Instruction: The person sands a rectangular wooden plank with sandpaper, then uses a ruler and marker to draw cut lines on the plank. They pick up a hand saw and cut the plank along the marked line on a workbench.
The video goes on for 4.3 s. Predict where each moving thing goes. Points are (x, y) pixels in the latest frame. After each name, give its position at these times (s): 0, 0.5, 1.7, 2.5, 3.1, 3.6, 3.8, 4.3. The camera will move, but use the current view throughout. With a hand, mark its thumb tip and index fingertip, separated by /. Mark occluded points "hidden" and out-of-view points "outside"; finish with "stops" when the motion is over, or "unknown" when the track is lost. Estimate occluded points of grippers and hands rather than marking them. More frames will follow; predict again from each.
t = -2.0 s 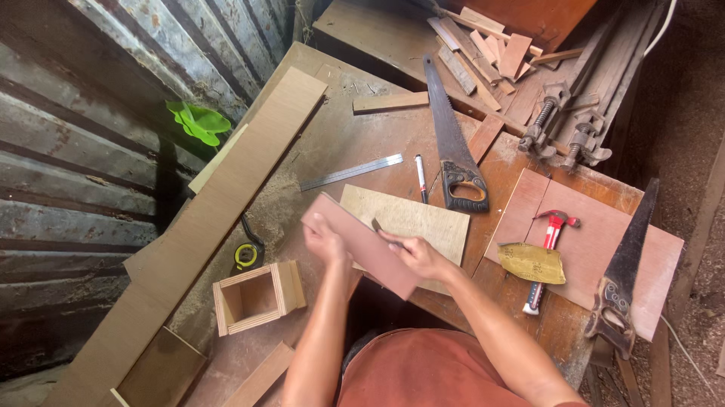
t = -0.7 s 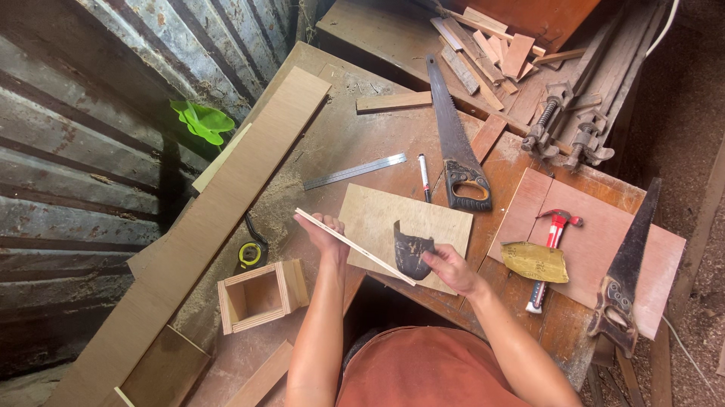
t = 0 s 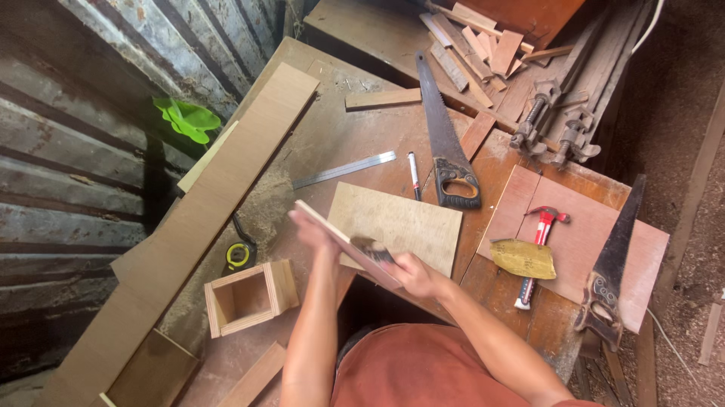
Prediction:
pinkish rectangular wooden plank: (349, 245) (345, 248) (326, 245) (350, 247) (330, 243) (369, 255) (322, 235) (321, 240)
curled sandpaper piece, dark with yellow backing: (372, 251) (378, 257) (421, 254) (372, 254) (357, 256) (357, 200) (365, 266) (409, 245)
left hand: (295, 217)/(316, 213) (288, 217)/(315, 212) (264, 215)/(291, 218) (298, 211)/(319, 208) (272, 213)/(295, 210) (327, 209)/(341, 212) (272, 207)/(294, 203) (262, 225)/(282, 216)
right hand: (384, 266)/(388, 276) (388, 267)/(397, 284) (429, 263)/(432, 279) (389, 274)/(376, 256) (381, 275)/(363, 257) (368, 220)/(362, 208) (389, 276)/(370, 263) (415, 252)/(412, 261)

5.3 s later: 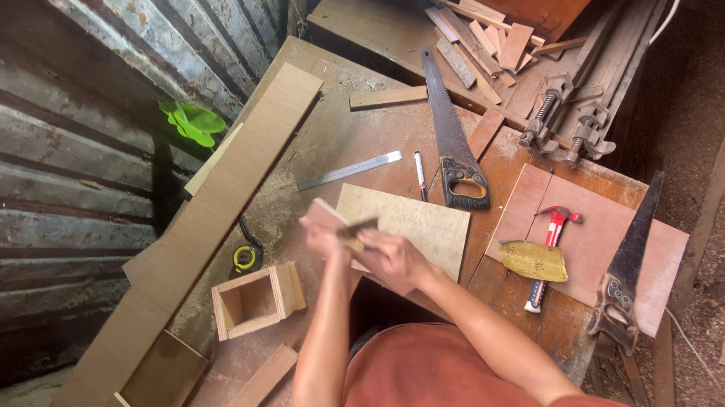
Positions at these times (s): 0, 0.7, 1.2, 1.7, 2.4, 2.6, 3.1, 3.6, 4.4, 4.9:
pinkish rectangular wooden plank: (360, 251) (353, 244) (359, 247) (387, 226) (383, 229) (381, 228) (360, 240) (253, 320) outside outside
curled sandpaper piece, dark with yellow backing: (356, 233) (425, 204) (425, 204) (425, 204) (425, 204) (425, 204) (410, 206) (271, 280) outside outside
left hand: (302, 221)/(327, 229) (302, 224)/(325, 217) (328, 199)/(346, 195) (372, 225)/(379, 218) (385, 223)/(386, 222) (387, 225)/(382, 220) (364, 235)/(355, 229) (246, 324)/(246, 316) outside outside
right hand: (380, 250)/(364, 234) (380, 265)/(371, 248) (374, 277)/(375, 242) (409, 235)/(405, 230) (401, 226)/(398, 235) (427, 210)/(450, 203) (400, 234)/(415, 209) (320, 265)/(327, 270) outside outside

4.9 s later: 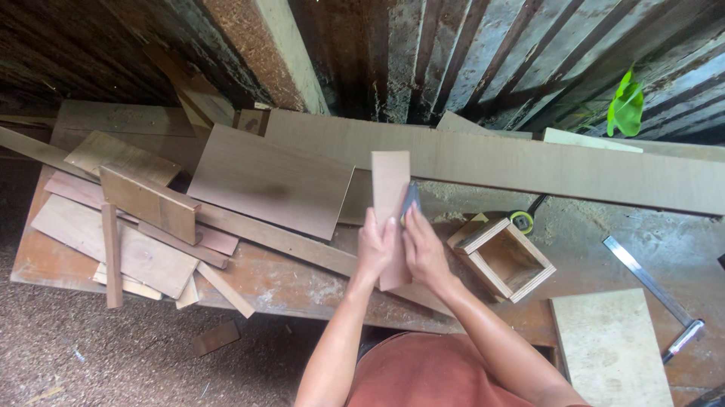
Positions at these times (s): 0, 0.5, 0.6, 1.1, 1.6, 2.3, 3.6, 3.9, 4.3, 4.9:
pinkish rectangular wooden plank: (391, 218) (393, 207) (409, 228) (399, 223) (415, 211) (438, 222) (533, 252) (564, 271) (608, 312) (648, 320)
curled sandpaper piece, dark with yellow backing: (409, 201) (417, 206) (431, 180) (431, 239) (451, 239) (489, 228) (571, 332) (615, 360) (586, 379) (639, 394)
left hand: (392, 220)/(384, 215) (393, 212)/(387, 203) (408, 223)/(400, 212) (402, 226)/(397, 219) (414, 211)/(411, 204) (436, 217)/(433, 210) (532, 244)/(535, 238) (566, 263)/(566, 258) (612, 307)/(612, 298) (660, 319)/(652, 307)
right hand: (407, 234)/(409, 209) (414, 244)/(415, 221) (426, 210)/(427, 188) (427, 268)/(427, 244) (439, 275)/(439, 251) (476, 265)/(475, 242) (583, 347)/(550, 306) (601, 372)/(571, 325) (543, 388)/(546, 344) (633, 388)/(602, 352)

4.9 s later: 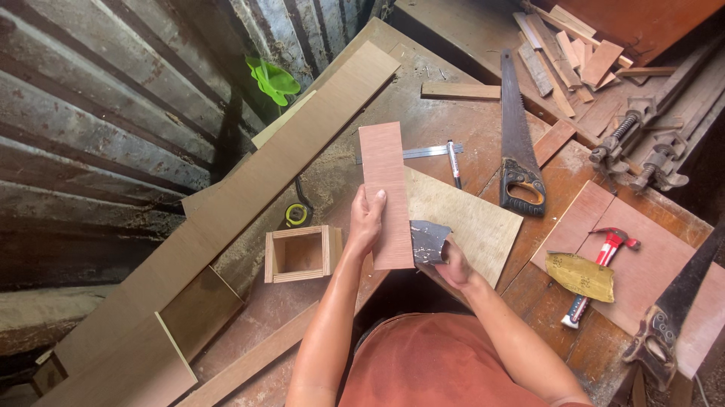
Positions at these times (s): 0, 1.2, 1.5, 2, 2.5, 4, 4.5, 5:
pinkish rectangular wooden plank: (387, 197) (413, 191) (423, 194) (419, 177) (400, 175) (418, 197) (372, 177) (430, 220)
curled sandpaper piece, dark with yellow backing: (428, 242) (425, 245) (426, 232) (425, 239) (420, 249) (425, 224) (417, 281) (438, 199)
left hand: (385, 192)/(385, 185) (410, 185)/(407, 181) (419, 189)/(417, 180) (408, 172)/(409, 165) (391, 171)/(401, 178) (406, 193)/(414, 204) (356, 169)/(371, 173) (419, 205)/(423, 220)
right hand: (442, 233)/(417, 228) (422, 240)/(412, 227) (436, 219)/(421, 212) (434, 223)/(420, 231) (430, 230)/(415, 232) (438, 209)/(424, 218) (417, 267)/(419, 277) (454, 186)/(441, 190)

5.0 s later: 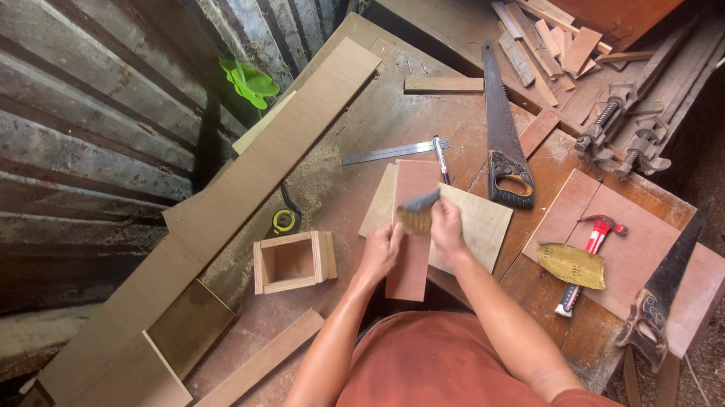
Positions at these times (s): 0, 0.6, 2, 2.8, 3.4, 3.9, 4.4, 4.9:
pinkish rectangular wooden plank: (411, 235) (406, 220) (393, 220) (397, 218) (379, 206) (405, 218) (413, 233) (376, 203)
curled sandpaper piece, dark with yellow backing: (418, 211) (409, 235) (418, 211) (427, 212) (422, 251) (409, 234) (422, 224) (400, 273)
left hand: (398, 222)/(404, 235) (389, 216)/(395, 231) (379, 212)/(386, 225) (384, 212)/(393, 227) (367, 200)/(375, 215) (395, 211)/(398, 227) (406, 218)/(409, 233) (359, 195)/(374, 199)
right hand: (433, 198)/(421, 202) (423, 224)/(413, 230) (423, 199)/(410, 207) (434, 202)/(419, 206) (425, 238)/(413, 246) (421, 227)/(411, 236) (434, 214)/(421, 214) (407, 268)/(407, 279)

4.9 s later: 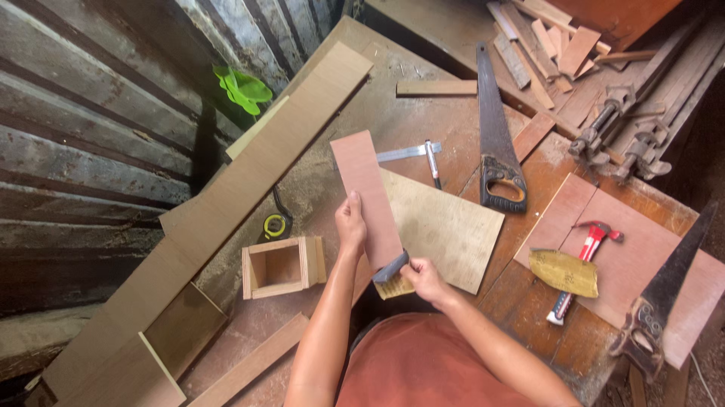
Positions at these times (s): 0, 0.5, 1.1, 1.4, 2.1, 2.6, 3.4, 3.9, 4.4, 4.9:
pinkish rectangular wooden plank: (369, 203) (400, 211) (407, 224) (410, 225) (421, 222) (423, 225) (418, 225) (420, 226) (414, 230) (387, 232)
curled sandpaper piece, dark with yellow backing: (393, 275) (414, 236) (449, 209) (460, 196) stops
left hand: (353, 196)/(368, 200) (386, 207)/(400, 216) (395, 211)/(407, 227) (400, 213)/(411, 221) (399, 218)/(415, 210) (375, 229)/(352, 215) (375, 242)/(347, 220) (368, 233)/(354, 221) (379, 243)/(371, 228) (386, 235)/(366, 210)
right hand: (402, 268)/(402, 279) (420, 225)/(413, 228) (448, 208)/(452, 191) (422, 210)/(433, 187) (412, 230)/(407, 232) (429, 229)/(429, 237) (416, 248)/(451, 230) (415, 250)/(441, 229) (399, 254)/(429, 240) (393, 261)/(406, 235)

